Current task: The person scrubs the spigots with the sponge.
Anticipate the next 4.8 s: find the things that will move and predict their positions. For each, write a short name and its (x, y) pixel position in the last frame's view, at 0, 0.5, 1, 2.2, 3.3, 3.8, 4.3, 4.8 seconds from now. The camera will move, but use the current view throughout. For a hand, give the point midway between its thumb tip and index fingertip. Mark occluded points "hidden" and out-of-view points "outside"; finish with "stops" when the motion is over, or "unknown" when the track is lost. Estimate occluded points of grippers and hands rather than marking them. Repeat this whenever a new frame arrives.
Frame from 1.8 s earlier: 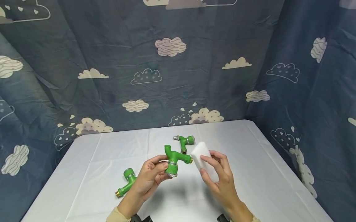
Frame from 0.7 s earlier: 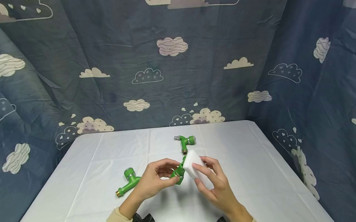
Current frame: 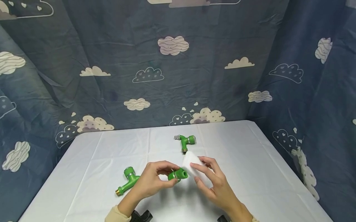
white sponge: (194, 168) (194, 165) (202, 161) (199, 164) (199, 166) (190, 173) (204, 162) (199, 165)
green spigot with brass thread: (179, 175) (178, 168) (170, 161) (181, 171) (177, 180) (177, 180) (177, 178) (174, 186)
left hand: (184, 174) (182, 169) (177, 161) (185, 172) (179, 171) (180, 168) (174, 168) (172, 172)
right hand: (198, 170) (198, 168) (205, 163) (202, 166) (202, 167) (197, 175) (209, 164) (204, 166)

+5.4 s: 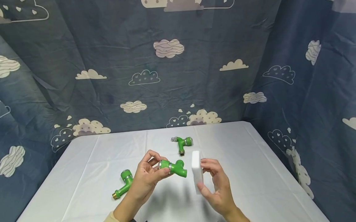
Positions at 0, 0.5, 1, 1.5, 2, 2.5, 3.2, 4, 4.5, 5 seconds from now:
white sponge: (197, 171) (190, 172) (187, 174) (192, 171) (195, 166) (194, 167) (192, 169) (196, 165) (196, 170) (184, 178)
green spigot with brass thread: (175, 168) (176, 172) (176, 184) (173, 177) (169, 177) (170, 172) (177, 167) (174, 167) (170, 164) (165, 164)
left hand: (170, 164) (175, 165) (179, 169) (179, 167) (171, 162) (168, 162) (178, 169) (180, 170) (173, 166) (172, 162)
right hand: (204, 172) (198, 174) (195, 175) (198, 174) (199, 169) (200, 168) (196, 169) (200, 167) (204, 165) (191, 178)

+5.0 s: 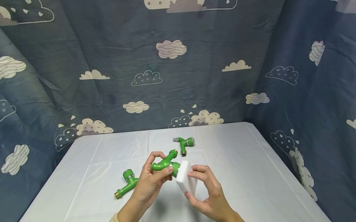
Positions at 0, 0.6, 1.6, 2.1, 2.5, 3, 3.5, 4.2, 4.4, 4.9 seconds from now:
white sponge: (186, 178) (192, 173) (199, 166) (196, 181) (188, 174) (193, 171) (196, 170) (197, 169) (198, 168) (199, 176)
green spigot with brass thread: (167, 163) (170, 165) (171, 164) (170, 162) (173, 165) (174, 169) (175, 172) (172, 175) (173, 179) (176, 182)
left hand: (174, 162) (176, 160) (172, 162) (171, 160) (174, 161) (177, 164) (177, 166) (180, 168) (181, 173) (182, 176)
right hand: (193, 178) (197, 174) (203, 164) (200, 171) (195, 174) (199, 172) (202, 171) (203, 170) (203, 169) (208, 167)

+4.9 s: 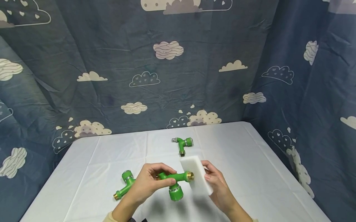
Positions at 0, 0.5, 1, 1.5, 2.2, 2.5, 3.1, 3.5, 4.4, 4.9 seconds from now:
white sponge: (197, 176) (188, 172) (189, 172) (194, 171) (194, 177) (193, 177) (192, 176) (190, 174) (203, 168) (205, 167)
green spigot with brass thread: (175, 181) (173, 177) (174, 177) (172, 171) (162, 161) (167, 165) (161, 159) (167, 161) (172, 161) (171, 160)
left hand: (180, 175) (178, 170) (178, 172) (175, 166) (164, 153) (169, 155) (162, 153) (165, 157) (171, 170) (176, 165)
right hand: (206, 167) (195, 174) (196, 173) (200, 166) (199, 170) (198, 171) (199, 172) (193, 175) (209, 162) (208, 161)

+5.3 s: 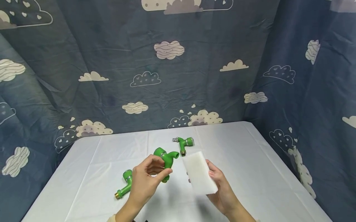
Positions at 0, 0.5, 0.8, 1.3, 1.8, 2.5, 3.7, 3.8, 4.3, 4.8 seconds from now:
white sponge: (200, 173) (208, 163) (208, 162) (208, 162) (208, 162) (206, 163) (189, 171) (187, 172) (196, 165) (189, 170)
green spigot with brass thread: (167, 159) (155, 144) stops
green spigot with brass thread: (127, 184) (127, 184) (127, 184) (127, 184) (127, 184) (129, 185) (165, 181) (168, 181) (179, 179) (175, 178)
left hand: (174, 165) (162, 146) (165, 145) (164, 148) (156, 148) (136, 178) (170, 174) (174, 174) (184, 173) (183, 174)
right hand: (206, 164) (218, 154) (218, 154) (217, 155) (218, 155) (215, 156) (193, 174) (190, 176) (196, 168) (192, 173)

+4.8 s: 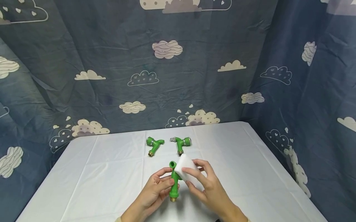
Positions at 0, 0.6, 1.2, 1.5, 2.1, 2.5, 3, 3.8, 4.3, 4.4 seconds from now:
white sponge: (187, 170) (186, 173) (194, 166) (188, 172) (189, 171) (199, 166) (198, 167) (191, 169) (188, 174) (189, 174)
right hand: (190, 173) (190, 176) (196, 170) (191, 175) (194, 172) (204, 168) (202, 172) (196, 172) (193, 178) (193, 178)

